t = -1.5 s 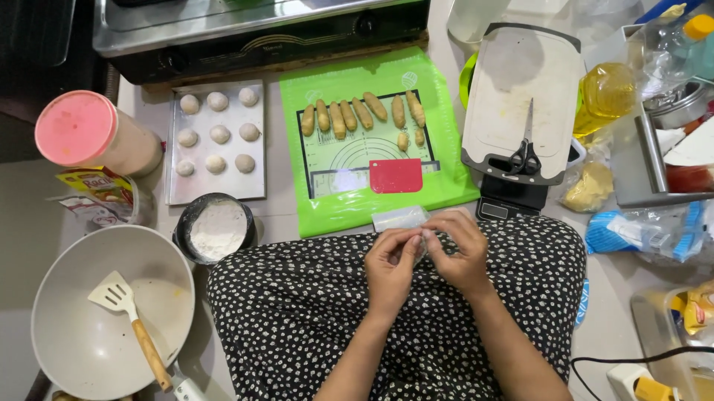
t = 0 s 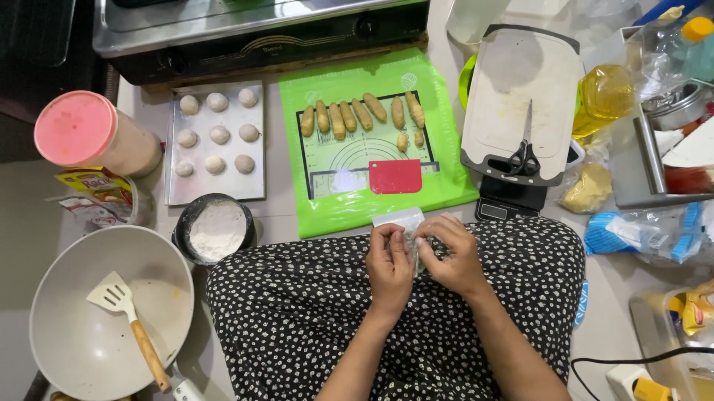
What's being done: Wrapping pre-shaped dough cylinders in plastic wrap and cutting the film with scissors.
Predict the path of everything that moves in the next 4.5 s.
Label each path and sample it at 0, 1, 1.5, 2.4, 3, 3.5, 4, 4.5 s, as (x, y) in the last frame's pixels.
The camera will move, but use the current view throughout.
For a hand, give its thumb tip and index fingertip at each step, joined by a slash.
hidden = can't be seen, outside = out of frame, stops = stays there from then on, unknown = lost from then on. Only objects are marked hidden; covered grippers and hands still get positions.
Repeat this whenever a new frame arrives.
left hand: (395, 233)/(403, 232) (420, 244)/(410, 228) (420, 249)/(408, 231) (424, 256)/(412, 236) (419, 246)/(408, 241) (414, 240)/(403, 236) (408, 240)/(403, 241) (397, 239)/(391, 239)
right hand: (416, 237)/(415, 239) (426, 249)/(429, 237) (430, 246)/(422, 226) (428, 254)/(429, 240) (417, 255)/(416, 244) (427, 249)/(439, 236) (408, 248)/(411, 240) (441, 228)/(449, 219)

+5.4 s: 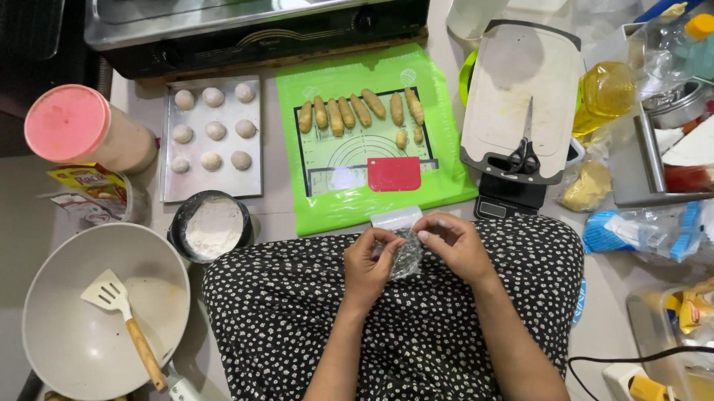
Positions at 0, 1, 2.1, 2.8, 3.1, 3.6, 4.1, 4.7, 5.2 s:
roll of clear plastic wrap: (397, 218) (398, 219) (400, 221) (398, 221) (400, 222) (399, 220) (401, 218) (386, 224) (374, 217)
left hand: (405, 241)/(397, 244) (405, 240)/(400, 242) (386, 212)/(382, 218) (391, 214)/(386, 220) (391, 215)/(385, 221) (321, 155)/(316, 162) (307, 149)/(302, 147) (338, 165)/(332, 169) (326, 166)/(312, 147)
right hand: (418, 237)/(416, 230) (418, 229)/(418, 232) (412, 218)/(410, 210) (406, 216)/(408, 219) (413, 216)/(413, 222) (420, 226)/(420, 203) (412, 225)/(414, 201) (355, 175)/(353, 165) (328, 169)/(327, 164)

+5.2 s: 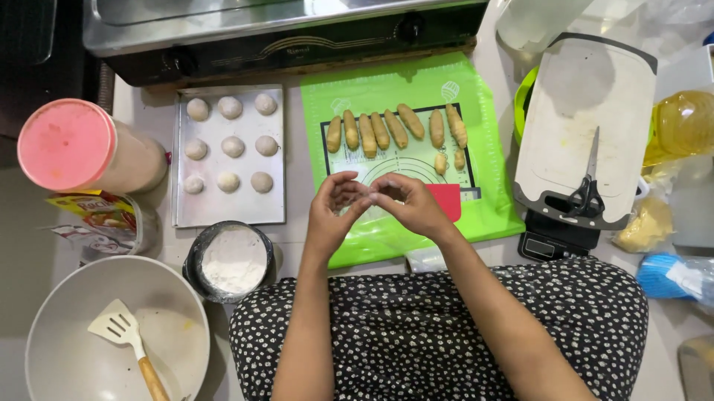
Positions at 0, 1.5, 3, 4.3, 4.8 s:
roll of clear plastic wrap: (427, 261) (414, 229) (404, 211) stops
left hand: (374, 201)/(356, 176) (320, 255)/(323, 259) (342, 297)/(337, 297) (359, 294)/(356, 299) (351, 291)/(352, 293)
right hand: (372, 200)/(371, 195) (345, 268)/(344, 236) (371, 277)/(371, 276) (369, 292)/(382, 283) (364, 295)/(381, 291)

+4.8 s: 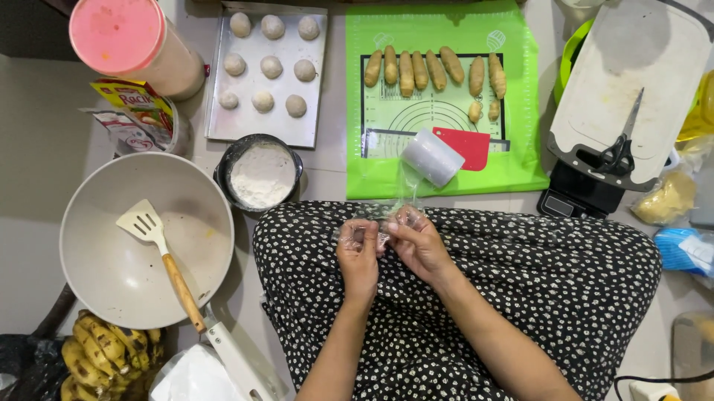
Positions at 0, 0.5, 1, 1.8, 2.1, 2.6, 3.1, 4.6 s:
left hand: (374, 222)/(374, 225) (377, 226)/(377, 227) (380, 229)/(380, 236) (385, 241)/(384, 253) (376, 243)/(363, 235) (389, 276)/(399, 249) (375, 273)/(355, 228) (377, 268)/(349, 226)
right hand: (388, 225)/(404, 225) (389, 227)/(407, 225) (397, 224)/(415, 220) (400, 230)/(416, 228) (406, 225)/(418, 227) (398, 233)/(412, 231) (408, 244)/(421, 239) (391, 262)/(385, 263)

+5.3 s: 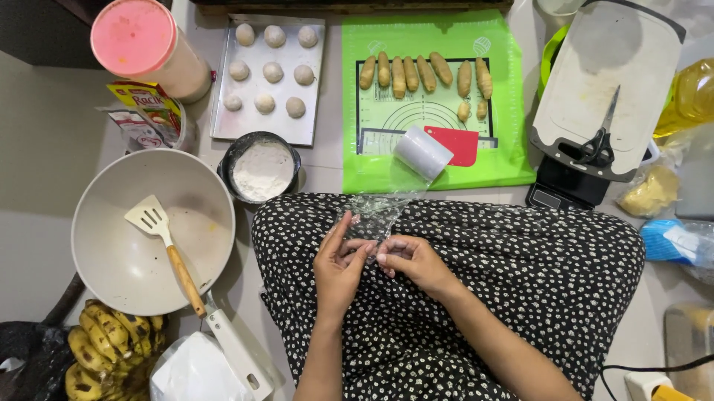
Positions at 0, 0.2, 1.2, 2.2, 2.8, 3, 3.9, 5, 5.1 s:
right hand: (379, 259)/(380, 258) (381, 259)/(382, 260) (381, 255)/(381, 256) (382, 256)/(382, 254) (389, 247)/(384, 247) (391, 246)/(386, 246) (387, 247)/(386, 249) (391, 239)/(388, 244) (395, 236)/(388, 237)

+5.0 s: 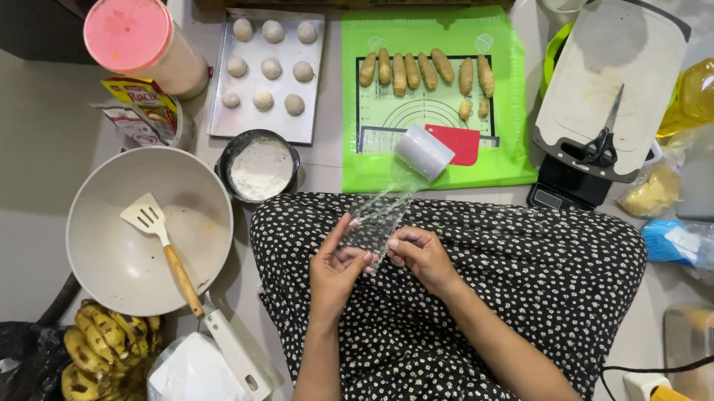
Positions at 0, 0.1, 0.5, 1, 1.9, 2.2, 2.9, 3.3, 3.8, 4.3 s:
roll of clear plastic wrap: (425, 151) (425, 151) (425, 151) (425, 151) (425, 151) (425, 151) (425, 152) (418, 150) (466, 160) (466, 155)
left hand: (369, 257)/(347, 216) (367, 261)/(347, 220) (375, 271)/(365, 226) (374, 269)/(361, 223) (321, 250)/(312, 232) (336, 258)/(346, 223) (317, 194)/(338, 176) (319, 182)/(339, 166) (328, 142)/(347, 138) (323, 146)/(341, 143)
right hand: (391, 241)/(388, 246) (395, 238)/(388, 239) (398, 235)/(398, 238) (408, 224)/(389, 229) (390, 218)/(383, 217) (390, 216)/(383, 214) (447, 169)/(450, 159) (412, 175)/(431, 143) (465, 154)/(490, 155) (447, 170)/(488, 148)

